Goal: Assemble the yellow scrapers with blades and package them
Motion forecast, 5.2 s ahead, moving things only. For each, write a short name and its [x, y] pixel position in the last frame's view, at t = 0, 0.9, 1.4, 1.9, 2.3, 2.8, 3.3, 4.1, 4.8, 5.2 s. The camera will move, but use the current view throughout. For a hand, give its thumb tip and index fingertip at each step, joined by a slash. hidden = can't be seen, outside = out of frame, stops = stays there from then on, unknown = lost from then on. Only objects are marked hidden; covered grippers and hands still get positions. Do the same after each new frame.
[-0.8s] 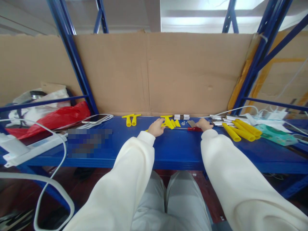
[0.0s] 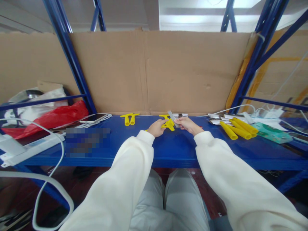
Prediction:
metal scraper blade: [172, 117] [172, 124] [172, 124] [176, 125] [177, 125] [174, 123] stops
left hand: [164, 128]/[168, 120] [164, 128]/[170, 124] [165, 128]/[171, 124] [166, 129]/[175, 125] [167, 129]/[177, 125] [165, 128]/[173, 124] stops
right hand: [171, 121]/[176, 123] [173, 127]/[177, 129] [171, 126]/[176, 129] [173, 122]/[176, 124] [174, 120]/[177, 123] [183, 118]/[181, 120] [181, 123]/[179, 125] [179, 122]/[180, 120] [183, 114]/[182, 115] [181, 116]/[180, 116]

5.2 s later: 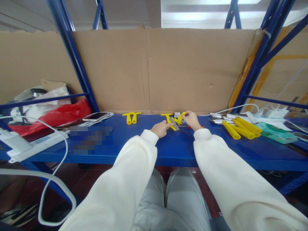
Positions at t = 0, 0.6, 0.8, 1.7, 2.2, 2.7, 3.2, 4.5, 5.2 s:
yellow clamp plate: [181, 117] [180, 117] [180, 116] [173, 123] [174, 124] stops
left hand: [168, 127]/[173, 124] [168, 127]/[174, 124] [168, 127]/[173, 125] [168, 128]/[171, 118] [168, 128]/[171, 118] [168, 128]/[173, 122] stops
right hand: [183, 115]/[182, 116] [182, 117]/[180, 118] [182, 117]/[180, 117] [172, 120]/[173, 122] [171, 121]/[174, 123] [175, 118]/[175, 118] [187, 123]/[182, 122] [181, 121]/[181, 122] [176, 120]/[176, 121]

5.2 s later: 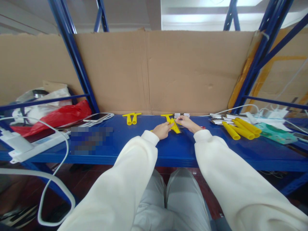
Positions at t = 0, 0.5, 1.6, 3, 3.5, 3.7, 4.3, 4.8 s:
yellow scraper handle: [169, 128] [169, 128] [169, 128] [169, 128] [168, 126] [167, 127] [164, 123] [162, 128]
yellow clamp plate: [175, 126] [175, 126] [175, 127] [176, 126] [174, 125] [173, 125] [170, 119] [167, 117]
left hand: [170, 129]/[173, 125] [169, 129]/[173, 124] [169, 129]/[175, 126] [169, 129]/[175, 125] [168, 128]/[172, 120] [167, 129]/[170, 120] [166, 122]/[169, 117] [168, 122]/[168, 121]
right hand: [176, 121]/[176, 121] [178, 120]/[178, 120] [175, 120]/[176, 121] [175, 118]/[177, 115] [171, 124]/[171, 124] [170, 125]/[171, 125] [184, 119]/[181, 119] [188, 123]/[184, 121]

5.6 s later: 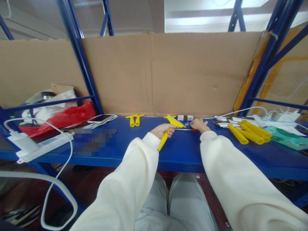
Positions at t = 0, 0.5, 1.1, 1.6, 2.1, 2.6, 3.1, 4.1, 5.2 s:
yellow scraper handle: [166, 133] [166, 134] [166, 133] [166, 133] [166, 134] [165, 130] [164, 128] [164, 129] [161, 128]
yellow clamp plate: [174, 121] [174, 121] [174, 121] [174, 121] [174, 121] [175, 116] [171, 114] [171, 117] [165, 118]
left hand: [175, 128]/[175, 127] [175, 128]/[175, 127] [176, 128]/[175, 127] [176, 128]/[174, 127] [175, 128]/[175, 127] [175, 124]/[174, 123] [172, 122]/[171, 121] [173, 125]/[173, 124] [167, 125]/[166, 124]
right hand: [191, 124]/[189, 125] [190, 125]/[190, 125] [191, 126]/[189, 127] [190, 126]/[189, 127] [191, 127]/[189, 128] [188, 123]/[187, 124] [177, 118]/[178, 120] [173, 120]/[175, 121] [191, 130]/[195, 130]

